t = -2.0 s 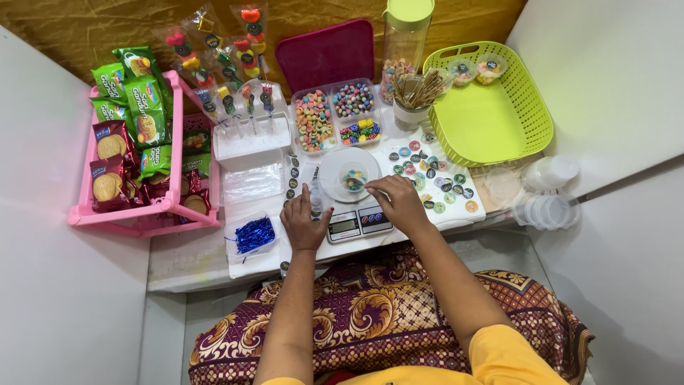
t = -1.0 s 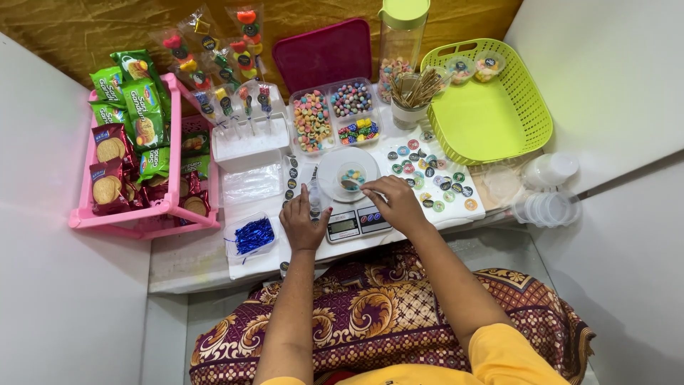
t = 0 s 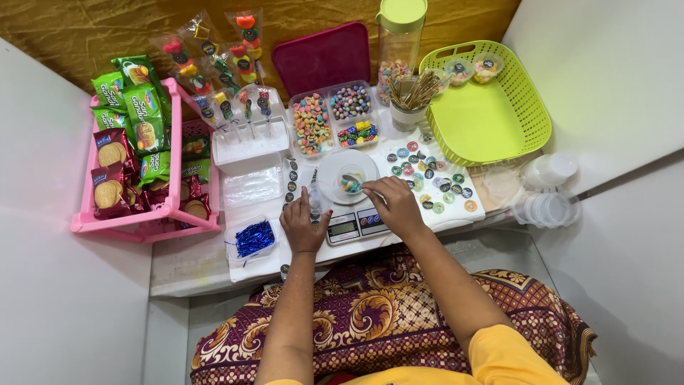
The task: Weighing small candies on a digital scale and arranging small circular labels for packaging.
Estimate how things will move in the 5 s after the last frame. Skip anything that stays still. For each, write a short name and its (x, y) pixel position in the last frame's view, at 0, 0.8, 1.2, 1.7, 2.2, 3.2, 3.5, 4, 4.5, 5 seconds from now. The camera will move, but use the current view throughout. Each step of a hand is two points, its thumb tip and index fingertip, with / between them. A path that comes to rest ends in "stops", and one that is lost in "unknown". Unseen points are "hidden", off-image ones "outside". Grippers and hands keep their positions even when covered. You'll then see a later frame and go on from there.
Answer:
small metal spoon: (360, 188) (364, 184) (360, 188) (363, 183) (364, 187) (361, 186) (362, 186) (353, 146) (342, 142) (335, 140)
right hand: (364, 189)/(362, 186) (368, 185)/(365, 182) (366, 191)/(363, 187) (371, 186)/(367, 185) (371, 190)/(368, 188) (367, 188)/(363, 186) (367, 188)/(364, 186) (357, 147)/(353, 147) (313, 128)/(317, 134) (338, 130)/(333, 135)

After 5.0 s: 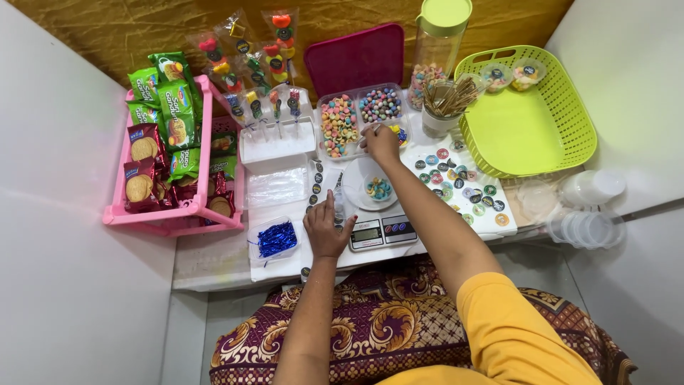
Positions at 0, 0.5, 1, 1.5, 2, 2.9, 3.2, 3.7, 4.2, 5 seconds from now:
small metal spoon: (363, 142) (370, 141) (386, 154) (394, 180) (389, 193) (391, 190) (393, 171) (351, 128) (358, 132) (369, 137)
right hand: (367, 132)/(362, 137) (383, 132)/(374, 135) (411, 143)/(400, 144) (403, 189)/(398, 186) (399, 195)/(394, 194) (399, 193)/(395, 192) (404, 173)/(398, 171) (354, 132)/(353, 126) (349, 131)/(350, 130) (374, 131)/(370, 132)

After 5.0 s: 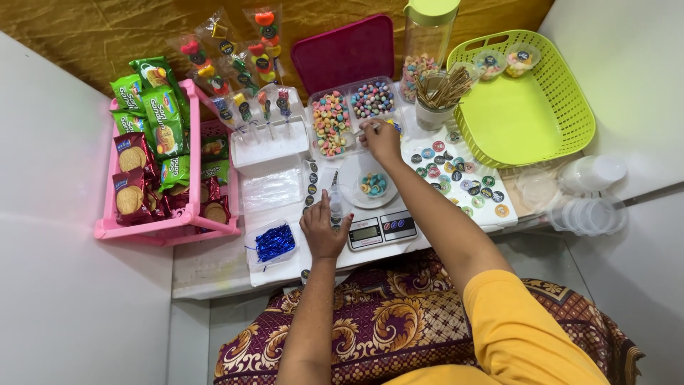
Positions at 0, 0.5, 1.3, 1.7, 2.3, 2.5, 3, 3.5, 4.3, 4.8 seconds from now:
small metal spoon: (360, 133) (364, 135) (375, 138) (397, 177) (393, 179) (390, 183) (388, 187) (386, 191) (335, 121) (342, 148)
right hand: (365, 126)/(361, 128) (376, 125)/(370, 126) (398, 128)/(388, 128) (410, 172)/(403, 169) (405, 181)/(399, 179) (402, 186)/(397, 185) (399, 190)/(395, 188) (394, 197)/(392, 192) (342, 130)/(336, 122) (350, 152)/(349, 151)

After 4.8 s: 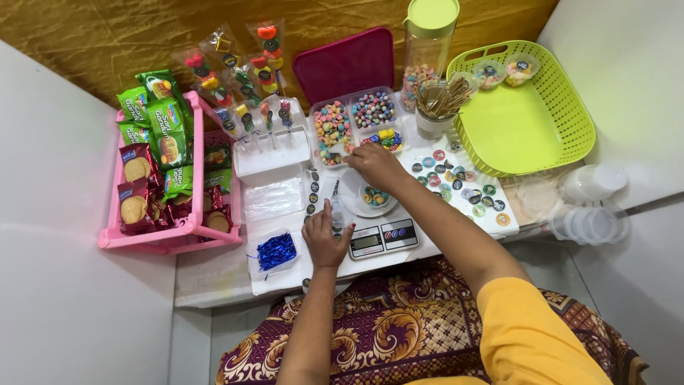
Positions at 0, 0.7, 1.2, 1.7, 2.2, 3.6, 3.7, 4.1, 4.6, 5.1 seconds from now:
small metal spoon: (342, 158) (337, 136) (347, 118) (355, 133) (350, 125) (359, 143) (361, 143) (368, 144) (379, 153) (390, 196)
right hand: (350, 163)/(348, 162) (342, 145)/(341, 136) (353, 125)/(346, 117) (365, 146)/(357, 138) (363, 137)/(355, 129) (369, 141)/(361, 139) (374, 141)/(366, 138) (383, 143)/(376, 139) (397, 149)/(389, 144) (404, 202)/(396, 196)

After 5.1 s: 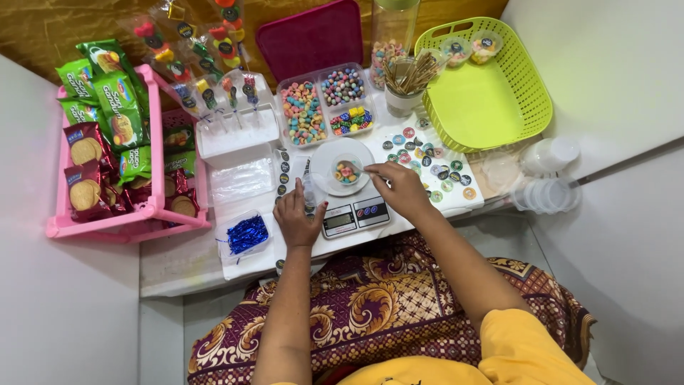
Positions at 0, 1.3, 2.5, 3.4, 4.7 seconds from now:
small metal spoon: (360, 170) (354, 178) (361, 169) (357, 175) (366, 154)
right hand: (374, 176)/(366, 169) (364, 180)/(357, 177) (371, 175)/(366, 172) (365, 178)/(361, 175) (384, 154)/(377, 150)

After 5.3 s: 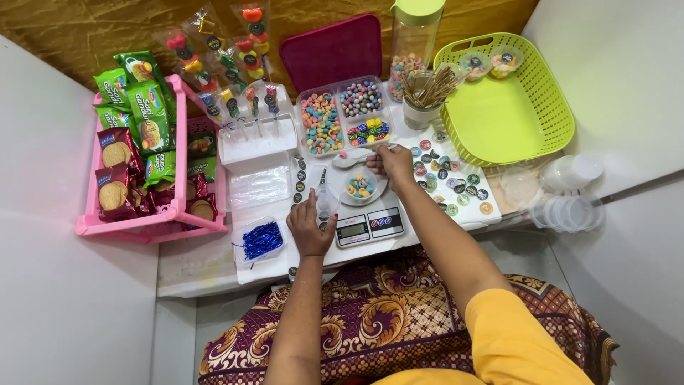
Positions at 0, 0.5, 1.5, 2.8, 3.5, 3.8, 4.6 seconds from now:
small metal spoon: (358, 158) (375, 154) (375, 148) (353, 135) (366, 149) (374, 169) (371, 187)
right hand: (379, 149)/(374, 149) (399, 149)/(392, 146) (388, 148)/(379, 144) (371, 129)/(364, 128) (391, 144)/(381, 142) (399, 165)/(389, 163) (382, 192)/(376, 189)

